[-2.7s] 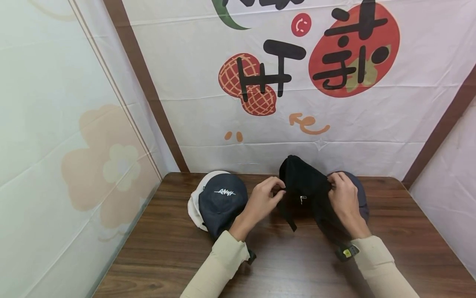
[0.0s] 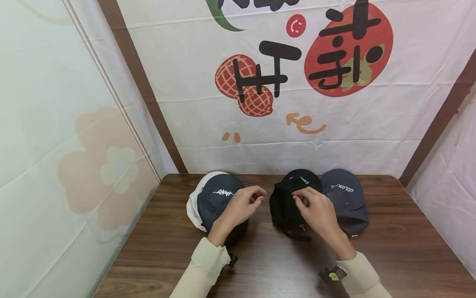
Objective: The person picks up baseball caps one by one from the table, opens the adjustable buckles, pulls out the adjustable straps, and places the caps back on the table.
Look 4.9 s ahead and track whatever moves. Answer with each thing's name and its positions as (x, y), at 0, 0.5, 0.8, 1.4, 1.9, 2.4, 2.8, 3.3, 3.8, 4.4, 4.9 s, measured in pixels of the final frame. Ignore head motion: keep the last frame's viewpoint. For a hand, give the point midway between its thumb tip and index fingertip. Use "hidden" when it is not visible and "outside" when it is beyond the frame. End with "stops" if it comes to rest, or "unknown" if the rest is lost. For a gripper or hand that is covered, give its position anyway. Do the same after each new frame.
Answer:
navy cap with jagged white logo: (219, 202) (219, 202) (219, 202) (219, 202) (219, 202) (219, 202) (234, 211) (235, 211) (239, 212) (241, 215) (248, 214)
left hand: (256, 196) (243, 197) (236, 199) (221, 202) (208, 205) (199, 209) (201, 215) (207, 212) (208, 211) (213, 203) (217, 197)
right hand: (284, 196) (267, 204) (261, 206) (245, 209) (235, 209) (230, 209) (224, 213) (227, 217) (229, 213) (233, 207) (237, 200)

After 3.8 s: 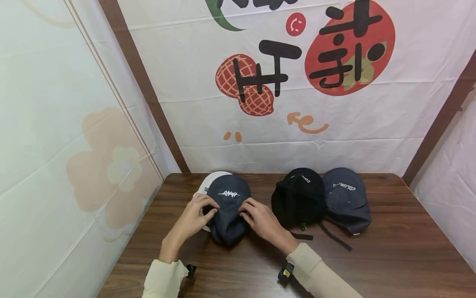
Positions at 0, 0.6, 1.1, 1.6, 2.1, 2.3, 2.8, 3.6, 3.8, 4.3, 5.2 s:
navy cap with jagged white logo: (228, 208) (230, 210) (235, 209) (242, 210) (245, 209) (246, 207) (246, 203) (244, 194) (245, 192) (246, 198) (255, 196)
left hand: (208, 209) (213, 202) (217, 195) (222, 189) (227, 183) (229, 180) (229, 175) (226, 170) (226, 168) (225, 169) (231, 171)
right hand: (229, 212) (232, 206) (237, 199) (242, 194) (246, 189) (248, 187) (256, 192) (259, 208) (256, 209) (257, 210) (272, 188)

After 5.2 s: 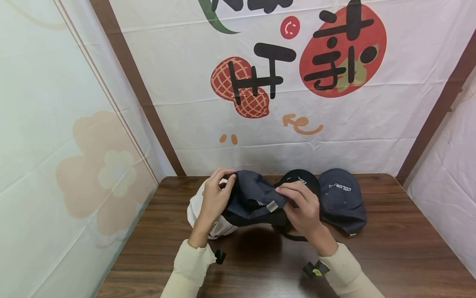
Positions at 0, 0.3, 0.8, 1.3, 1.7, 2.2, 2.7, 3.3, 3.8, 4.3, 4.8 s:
navy cap with jagged white logo: (253, 199) (258, 210) (263, 216) (266, 219) (269, 221) (270, 224) (270, 226) (269, 237) stops
left hand: (227, 173) (233, 179) (237, 181) (251, 183) (269, 193) (264, 191) (264, 190) (263, 189) (261, 187) (260, 187) (252, 181)

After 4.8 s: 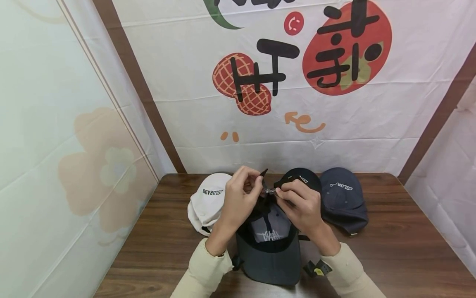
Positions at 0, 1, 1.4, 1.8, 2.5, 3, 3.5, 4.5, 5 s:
left hand: (254, 179) (257, 185) (258, 192) (255, 188) stops

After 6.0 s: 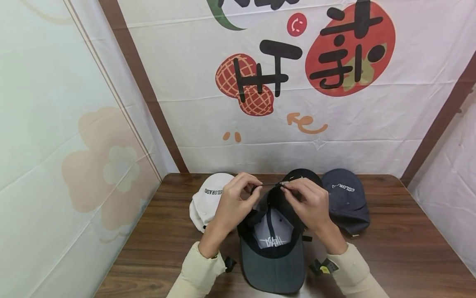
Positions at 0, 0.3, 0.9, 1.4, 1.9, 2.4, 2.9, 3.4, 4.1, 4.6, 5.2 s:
navy cap with jagged white logo: (272, 241) (272, 242) (272, 242) (273, 242) (273, 242) (272, 241) (270, 240) (265, 234) (255, 220) (253, 218) (251, 206)
left hand: (251, 187) (255, 191) (264, 206) (262, 203) (259, 200) (256, 195) (251, 188) (245, 182) (231, 173) (227, 172) (223, 169)
right hand: (273, 186) (273, 186) (273, 186) (272, 186) (271, 188) (271, 190) (270, 191) (268, 192) (264, 205) (265, 212) (263, 203)

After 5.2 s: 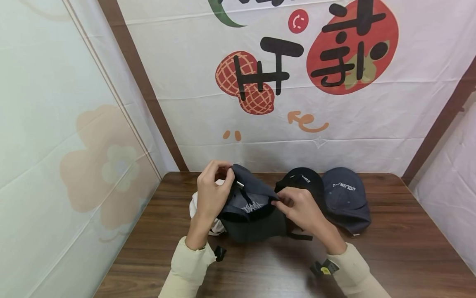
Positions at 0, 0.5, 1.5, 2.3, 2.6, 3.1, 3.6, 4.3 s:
navy cap with jagged white logo: (251, 205) (252, 198) (250, 179) (257, 175) (260, 176) (268, 184) (267, 188) (266, 190)
left hand: (223, 168) (224, 168) (225, 168) (236, 173) (241, 177) (251, 189) (257, 205) (257, 210)
right hand: (264, 203) (265, 196) (264, 183) (270, 173) (272, 171) (277, 171) (275, 175) (272, 185)

